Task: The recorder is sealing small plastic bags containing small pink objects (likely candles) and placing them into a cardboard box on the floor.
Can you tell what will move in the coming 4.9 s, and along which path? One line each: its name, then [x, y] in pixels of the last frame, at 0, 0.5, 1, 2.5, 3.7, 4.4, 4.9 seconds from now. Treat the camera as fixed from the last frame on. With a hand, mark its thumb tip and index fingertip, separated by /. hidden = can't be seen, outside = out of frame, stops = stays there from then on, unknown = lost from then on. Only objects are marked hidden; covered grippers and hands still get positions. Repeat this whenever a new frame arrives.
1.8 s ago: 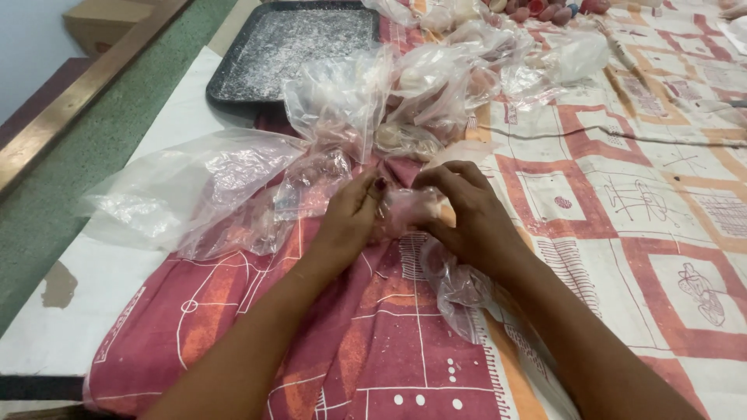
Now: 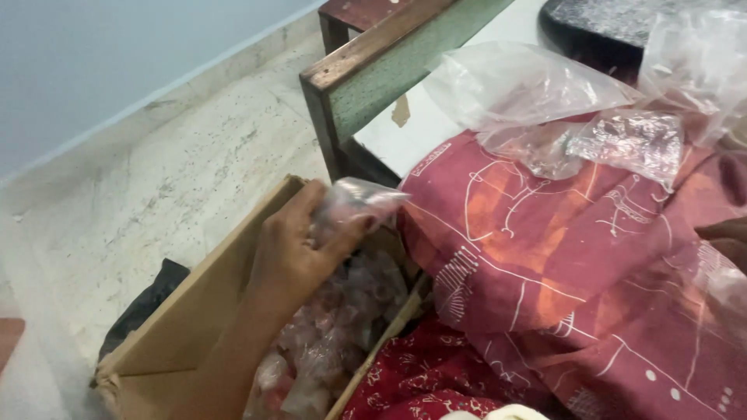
small clear bag of pink candles: [356, 208] [335, 260] hidden hidden hidden hidden hidden
small clear bag of round pink candles: [724, 278] [724, 278] [724, 278] outside outside stops
left hand: [362, 222]/[332, 194] [342, 256]/[315, 258] [322, 289]/[313, 283] outside outside outside outside

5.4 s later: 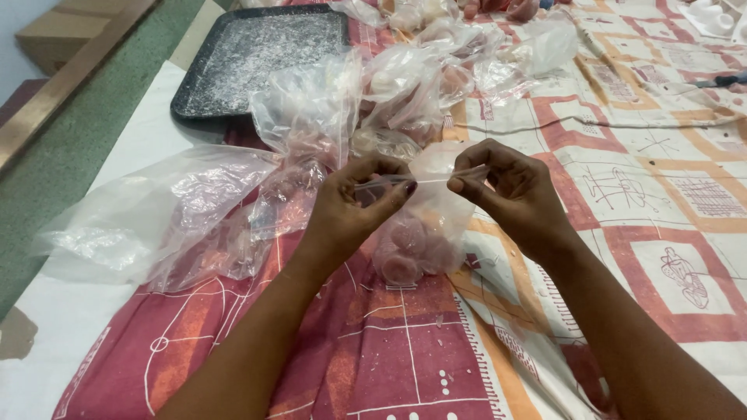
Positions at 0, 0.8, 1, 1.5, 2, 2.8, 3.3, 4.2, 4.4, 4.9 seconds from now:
small clear bag of round pink candles: [420, 233] [416, 238] [417, 238] [417, 232] [416, 224] [414, 218] [417, 225] [415, 225] [417, 228] [418, 220]
left hand: [410, 192]/[406, 175] [415, 196]/[405, 185] [416, 197]/[405, 182] [400, 188]/[388, 177] [404, 186]/[396, 174] [404, 197]/[402, 169] [386, 195]/[389, 181] [399, 205]/[399, 181] [382, 217]/[396, 207] [382, 211]/[396, 210]
right hand: [454, 187]/[458, 175] [442, 203]/[443, 185] [442, 200]/[445, 186] [453, 193]/[458, 180] [454, 199]/[454, 168] [442, 214]/[423, 176] [463, 195]/[449, 191] [448, 209]/[438, 197] [448, 215]/[441, 212] [458, 212]/[442, 211]

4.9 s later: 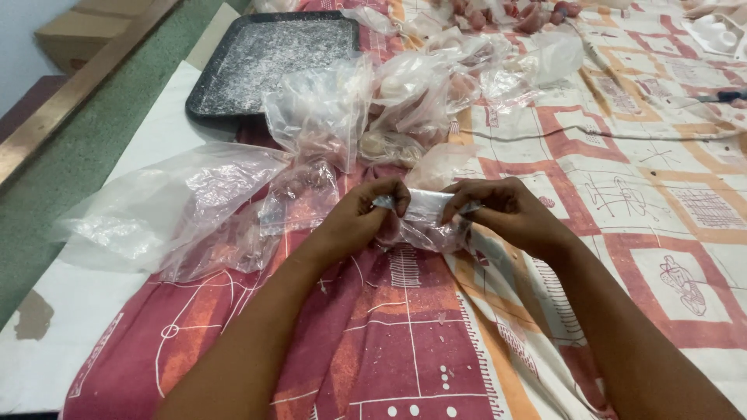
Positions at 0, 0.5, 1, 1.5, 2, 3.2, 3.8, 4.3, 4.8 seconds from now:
small clear bag of round pink candles: [425, 222] [429, 218] [424, 223] [426, 223] [308, 293] outside outside hidden hidden
left hand: [390, 213]/[403, 212] [408, 214]/[410, 207] [399, 209]/[400, 201] [402, 232]/[398, 210] [295, 348]/[286, 263] outside outside outside outside
right hand: [464, 215]/[449, 214] [451, 207]/[439, 193] [454, 220]/[434, 205] [443, 236]/[426, 208] [340, 282]/[325, 237] outside outside outside outside

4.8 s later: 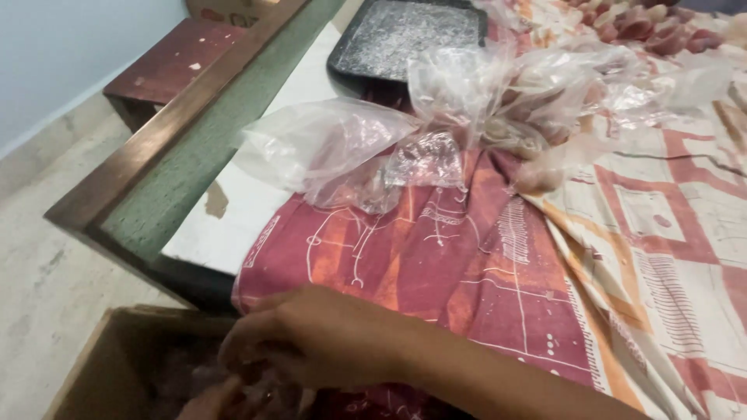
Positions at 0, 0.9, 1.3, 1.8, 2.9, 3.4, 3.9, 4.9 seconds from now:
small clear bag of pale peach candles: [558, 166] [554, 161] [539, 171] [534, 183] [528, 183] [543, 183] [538, 194] [554, 192]
left hand: [255, 407]/[256, 385] [554, 150]/[545, 141] [514, 142]/[526, 132] [547, 162]/[542, 137] [527, 153]/[526, 141] [535, 156]/[530, 135] [504, 152]/[519, 157] [530, 172]/[538, 169]
right hand: [270, 365]/[230, 358] [587, 155]/[595, 134] [587, 157]/[587, 150] [579, 163]/[581, 155] [574, 166]/[570, 161] [581, 165]/[577, 155] [600, 170]/[581, 166] [583, 180]/[580, 170]

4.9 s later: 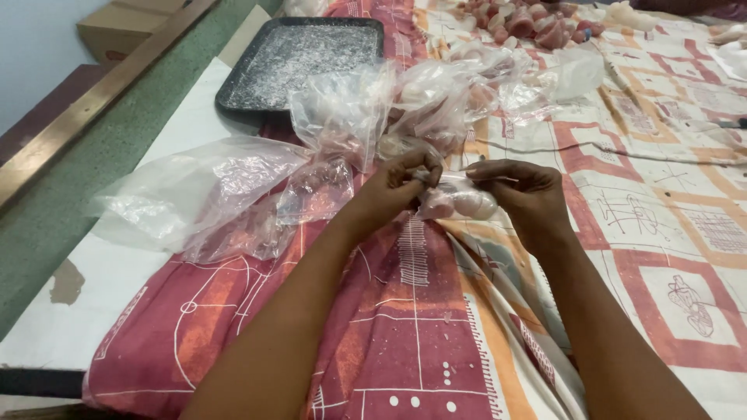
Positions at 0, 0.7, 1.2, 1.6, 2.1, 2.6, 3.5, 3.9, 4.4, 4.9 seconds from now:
small clear bag of pale peach candles: [456, 198] [441, 201] [322, 275] outside outside outside outside outside hidden hidden
left hand: [430, 181]/[436, 177] [425, 176]/[433, 146] [290, 272]/[290, 227] outside outside outside outside outside outside [234, 329]/[240, 323]
right hand: [482, 184]/[476, 174] [464, 192]/[459, 166] [377, 256]/[357, 232] [180, 390]/[108, 392] outside outside outside outside outside [219, 272]/[205, 264]

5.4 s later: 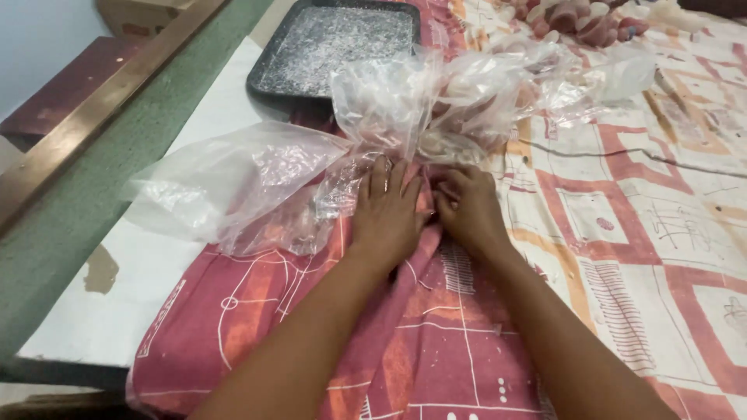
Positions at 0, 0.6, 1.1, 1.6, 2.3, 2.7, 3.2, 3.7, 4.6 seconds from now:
clear zip bag of dark pink and white candles: [467, 107] [458, 98] [439, 178] [448, 214] [487, 202] [498, 219] [496, 230] [488, 234] [517, 223]
small clear bag of cream candles: [451, 148] [438, 142] [466, 226] [505, 268] [505, 268] [505, 268] [505, 268] [505, 268] hidden
left hand: [429, 210]/[417, 166] [431, 212]/[417, 172] [406, 158]/[399, 122] [437, 175]/[419, 167] [476, 192]/[467, 185] [464, 186]/[460, 178] [478, 209]/[480, 193] [473, 210]/[476, 196] [493, 206]/[493, 193]
right hand: [440, 192]/[437, 175] [425, 163]/[450, 88] [474, 237]/[465, 200] [490, 211]/[497, 170] [537, 193]/[526, 172] [542, 197]/[541, 188] [525, 205]/[515, 187] [515, 215]/[509, 197] [526, 203]/[525, 199]

